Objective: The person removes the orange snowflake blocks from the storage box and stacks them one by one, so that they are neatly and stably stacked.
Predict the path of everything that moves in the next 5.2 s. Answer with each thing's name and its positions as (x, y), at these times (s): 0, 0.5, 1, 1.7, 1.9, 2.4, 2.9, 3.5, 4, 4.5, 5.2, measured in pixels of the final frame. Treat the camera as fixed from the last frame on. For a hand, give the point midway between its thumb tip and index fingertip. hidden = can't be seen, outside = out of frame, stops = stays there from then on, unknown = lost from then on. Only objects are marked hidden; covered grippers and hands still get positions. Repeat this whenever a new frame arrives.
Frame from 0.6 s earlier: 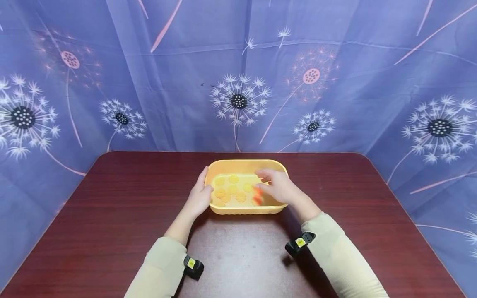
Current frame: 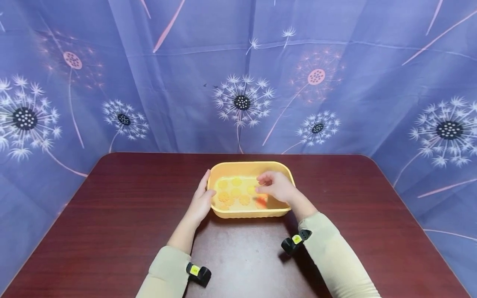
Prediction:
orange snowflake block: (260, 203) (260, 203) (258, 203) (255, 203) (254, 202) (254, 198) (253, 195) (254, 188) (260, 181) (266, 178) (276, 176)
orange snowflake block: (261, 195) (261, 195) (253, 197) (251, 194) stops
right hand: (259, 186) (259, 194) (255, 200) (257, 200) (257, 202) (258, 199) (256, 193) (258, 187) (264, 179) (270, 177) (281, 175)

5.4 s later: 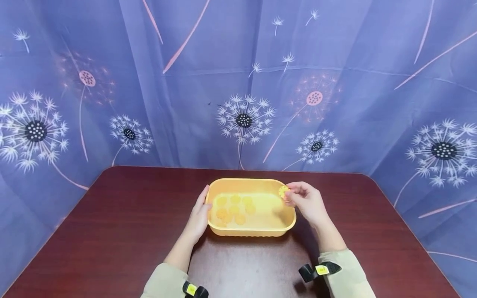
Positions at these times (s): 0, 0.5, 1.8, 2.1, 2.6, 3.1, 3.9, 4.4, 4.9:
orange snowflake block: (284, 192) (298, 193) (314, 196) (315, 197) (316, 201) (315, 203) stops
right hand: (288, 190) (302, 192) (319, 196) (319, 197) (320, 200) (321, 202) (321, 203) (322, 203) (323, 199)

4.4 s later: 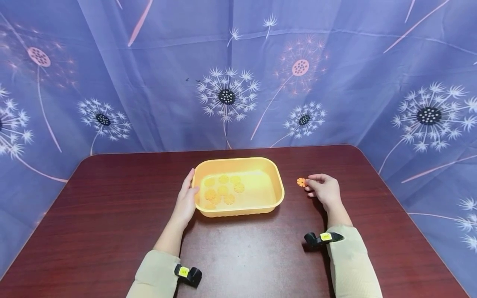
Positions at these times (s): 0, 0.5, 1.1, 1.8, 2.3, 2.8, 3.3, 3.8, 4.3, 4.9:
right hand: (310, 179) (311, 175) (307, 170) (296, 168) (283, 164) (270, 163) (252, 165) (244, 171) (243, 178) (241, 185)

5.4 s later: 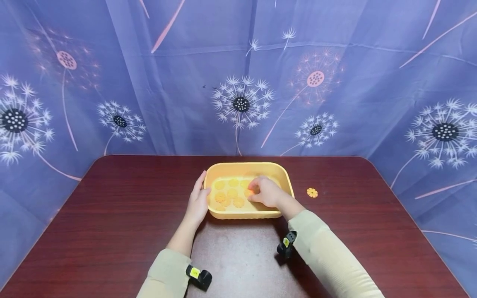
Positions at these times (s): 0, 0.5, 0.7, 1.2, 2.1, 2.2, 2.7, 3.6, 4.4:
orange snowflake block: (250, 194) (250, 194) (251, 194) (251, 193) (253, 186) (254, 185) (260, 182) (278, 177) (291, 178)
right hand: (252, 195) (253, 196) (253, 196) (253, 194) (256, 184) (257, 184) (263, 180) (280, 175) (293, 177)

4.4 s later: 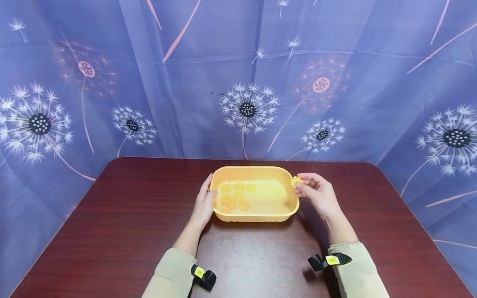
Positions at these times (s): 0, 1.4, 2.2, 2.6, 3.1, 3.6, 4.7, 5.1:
orange snowflake block: (296, 181) (317, 186) (319, 193) (319, 193) stops
right hand: (298, 181) (322, 185) (327, 192) stops

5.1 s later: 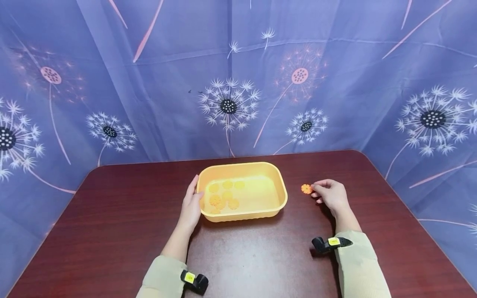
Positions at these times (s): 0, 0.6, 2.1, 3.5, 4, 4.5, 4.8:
right hand: (316, 185) (311, 180) (265, 173) (237, 198) (235, 205) stops

